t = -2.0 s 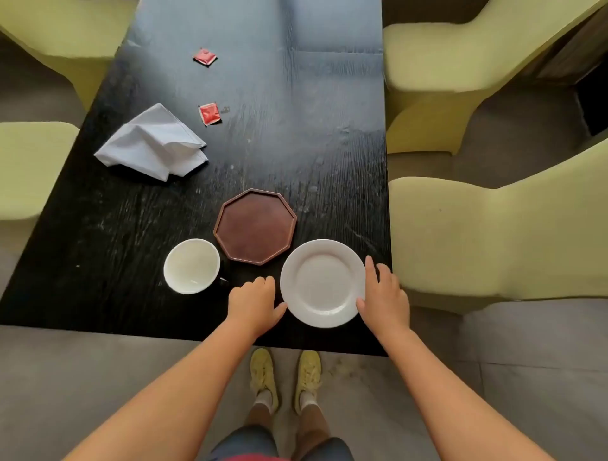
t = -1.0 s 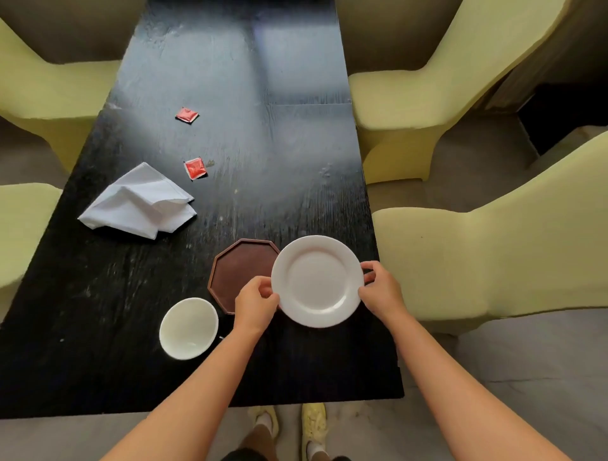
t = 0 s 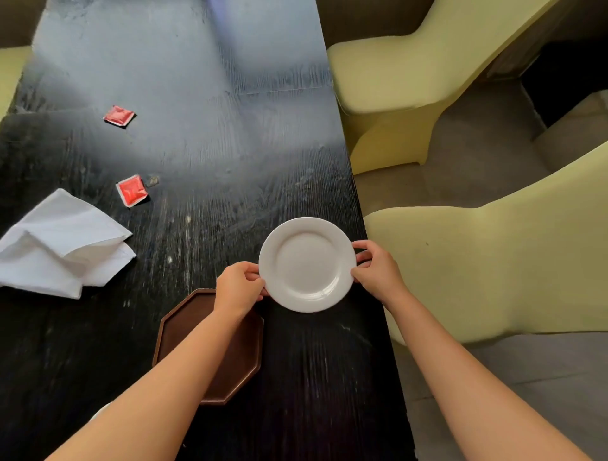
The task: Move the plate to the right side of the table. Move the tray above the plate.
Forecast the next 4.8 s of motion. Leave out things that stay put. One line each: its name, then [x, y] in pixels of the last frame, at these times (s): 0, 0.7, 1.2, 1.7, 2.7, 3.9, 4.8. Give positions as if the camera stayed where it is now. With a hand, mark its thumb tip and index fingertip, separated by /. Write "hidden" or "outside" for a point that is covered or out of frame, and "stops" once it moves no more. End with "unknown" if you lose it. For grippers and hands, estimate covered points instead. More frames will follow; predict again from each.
brown octagonal tray: [214, 350] [214, 350] [214, 350] [214, 350] [204, 339] [275, 198] [296, 171]
left hand: [257, 284]/[267, 274] [261, 283]/[267, 273] [225, 285]/[219, 258] [147, 330]/[142, 294] [154, 338]/[165, 304] [226, 204]/[225, 181] [257, 183]/[256, 162]
right hand: [356, 270]/[348, 249] [354, 269]/[348, 246] [286, 267]/[288, 241] [231, 323]/[227, 283] [255, 344]/[246, 315] [327, 207]/[324, 173] [338, 167]/[332, 149]

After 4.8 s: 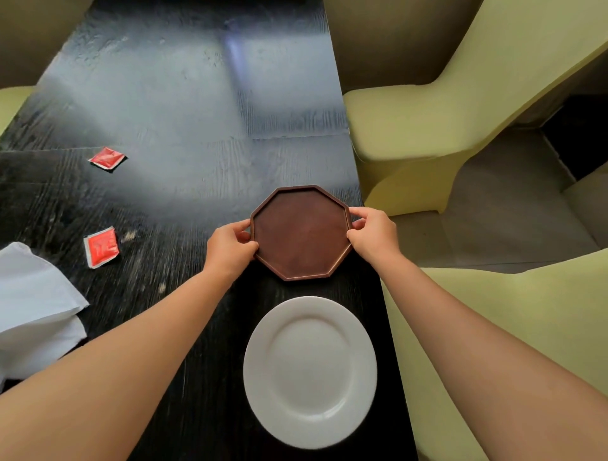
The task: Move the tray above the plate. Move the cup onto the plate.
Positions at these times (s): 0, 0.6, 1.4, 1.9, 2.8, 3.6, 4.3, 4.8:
black cup with white interior: outside outside outside outside outside outside [309, 367] [310, 367]
left hand: [252, 245]/[253, 219] [254, 243]/[256, 227] [53, 372]/[42, 333] outside outside outside [293, 404]/[272, 365] [291, 401]/[280, 350]
right hand: [353, 230]/[345, 208] [352, 233]/[343, 217] [128, 342]/[157, 290] outside outside outside [330, 395]/[347, 352] [329, 400]/[352, 356]

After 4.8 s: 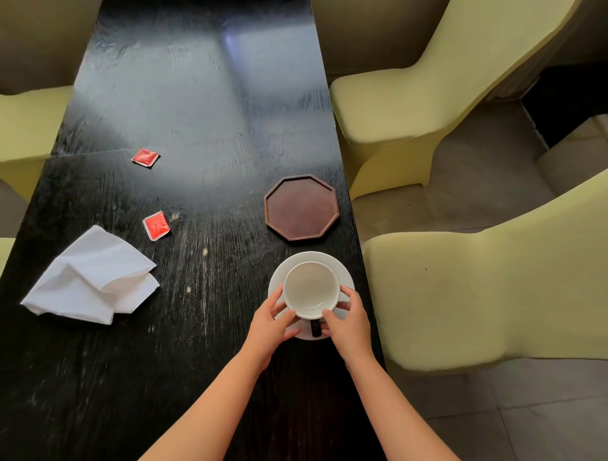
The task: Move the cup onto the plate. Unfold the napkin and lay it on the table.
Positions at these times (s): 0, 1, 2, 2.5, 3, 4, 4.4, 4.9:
white cloth napkin: [94, 278] [94, 278] [94, 278] [94, 278] [82, 283] outside outside outside
left hand: [300, 308]/[292, 279] [242, 315]/[232, 300] outside [112, 315]/[100, 296] [74, 318]/[81, 316] outside unknown
right hand: [323, 308]/[337, 284] [277, 304]/[278, 284] [66, 332]/[68, 314] [134, 290]/[119, 279] [126, 282]/[124, 285] outside unknown

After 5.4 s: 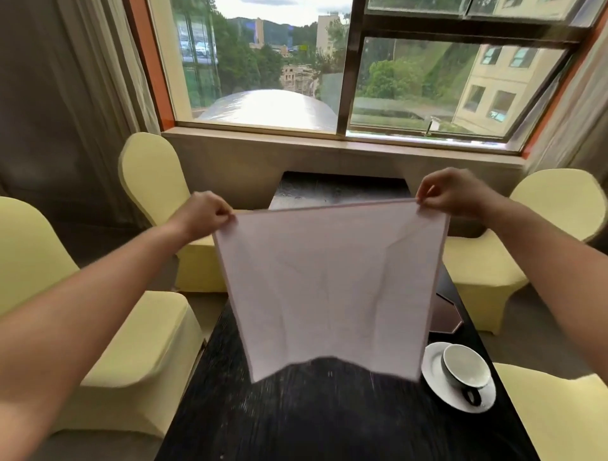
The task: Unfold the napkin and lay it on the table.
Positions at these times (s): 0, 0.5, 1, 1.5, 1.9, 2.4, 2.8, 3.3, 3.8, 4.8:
white cloth napkin: [333, 285] [326, 266] [315, 388] [316, 402] [317, 415] stops
left hand: [229, 214]/[231, 214] [223, 240]/[228, 238] outside/[225, 444] outside outside outside outside/[253, 452] outside/[313, 454] [300, 432]/[296, 396] [326, 369]/[325, 344]
right hand: [419, 203]/[417, 203] [436, 235]/[434, 235] outside outside outside outside outside outside/[326, 457] [341, 437]/[347, 407] [328, 367]/[332, 344]

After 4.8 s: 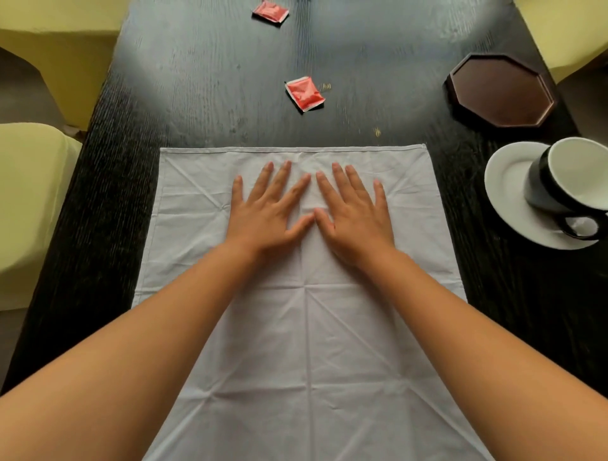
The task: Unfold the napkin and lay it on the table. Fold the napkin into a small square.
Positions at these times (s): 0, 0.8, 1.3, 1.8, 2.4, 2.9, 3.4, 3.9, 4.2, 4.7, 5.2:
white cloth napkin: [305, 286] [305, 286] [305, 286] [305, 286] [303, 285] [306, 305] [303, 280] [300, 245] [300, 232] [302, 230] [299, 224]
left hand: [312, 213]/[307, 171] [203, 171]/[172, 131] outside/[212, 429] outside outside outside [85, 320]/[83, 319] [144, 169]/[147, 167] [156, 157]/[157, 161] [160, 154]/[158, 161] [272, 167]/[266, 129]
right hand: [317, 209]/[320, 170] [385, 180]/[403, 142] [433, 458]/[430, 413] outside [511, 452]/outside outside [512, 311]/[512, 299] [445, 167]/[444, 161] [428, 144]/[424, 143] [423, 152]/[422, 146] [326, 169]/[326, 134]

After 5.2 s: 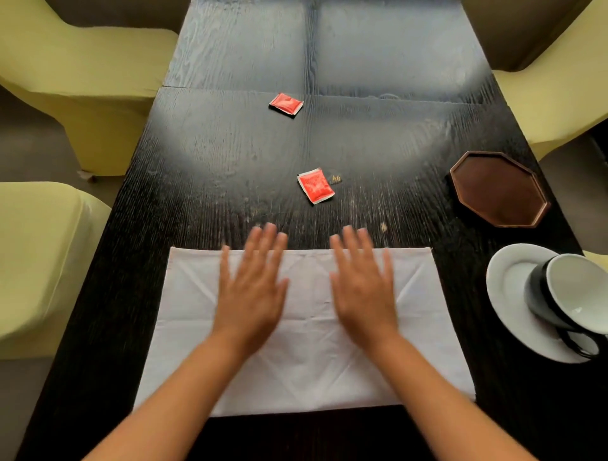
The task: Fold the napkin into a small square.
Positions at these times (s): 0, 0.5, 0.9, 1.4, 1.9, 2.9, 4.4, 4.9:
white cloth napkin: [306, 323] [306, 323] [306, 323] [306, 323] [306, 323] [306, 323] [267, 316] [247, 320]
left hand: [284, 275]/[280, 234] [245, 284]/[232, 242] [247, 302]/[222, 257] [257, 361]/[243, 314] [207, 363]/[170, 322] [353, 343]/[329, 295] [256, 238]/[266, 239] [171, 257]/[175, 259]
right hand: [335, 273]/[335, 237] [377, 277]/[391, 241] [374, 308]/[395, 267] [372, 357]/[388, 311] [439, 355]/[467, 318] [458, 366]/[464, 373] [231, 376]/[226, 363] [141, 394]/[129, 388]

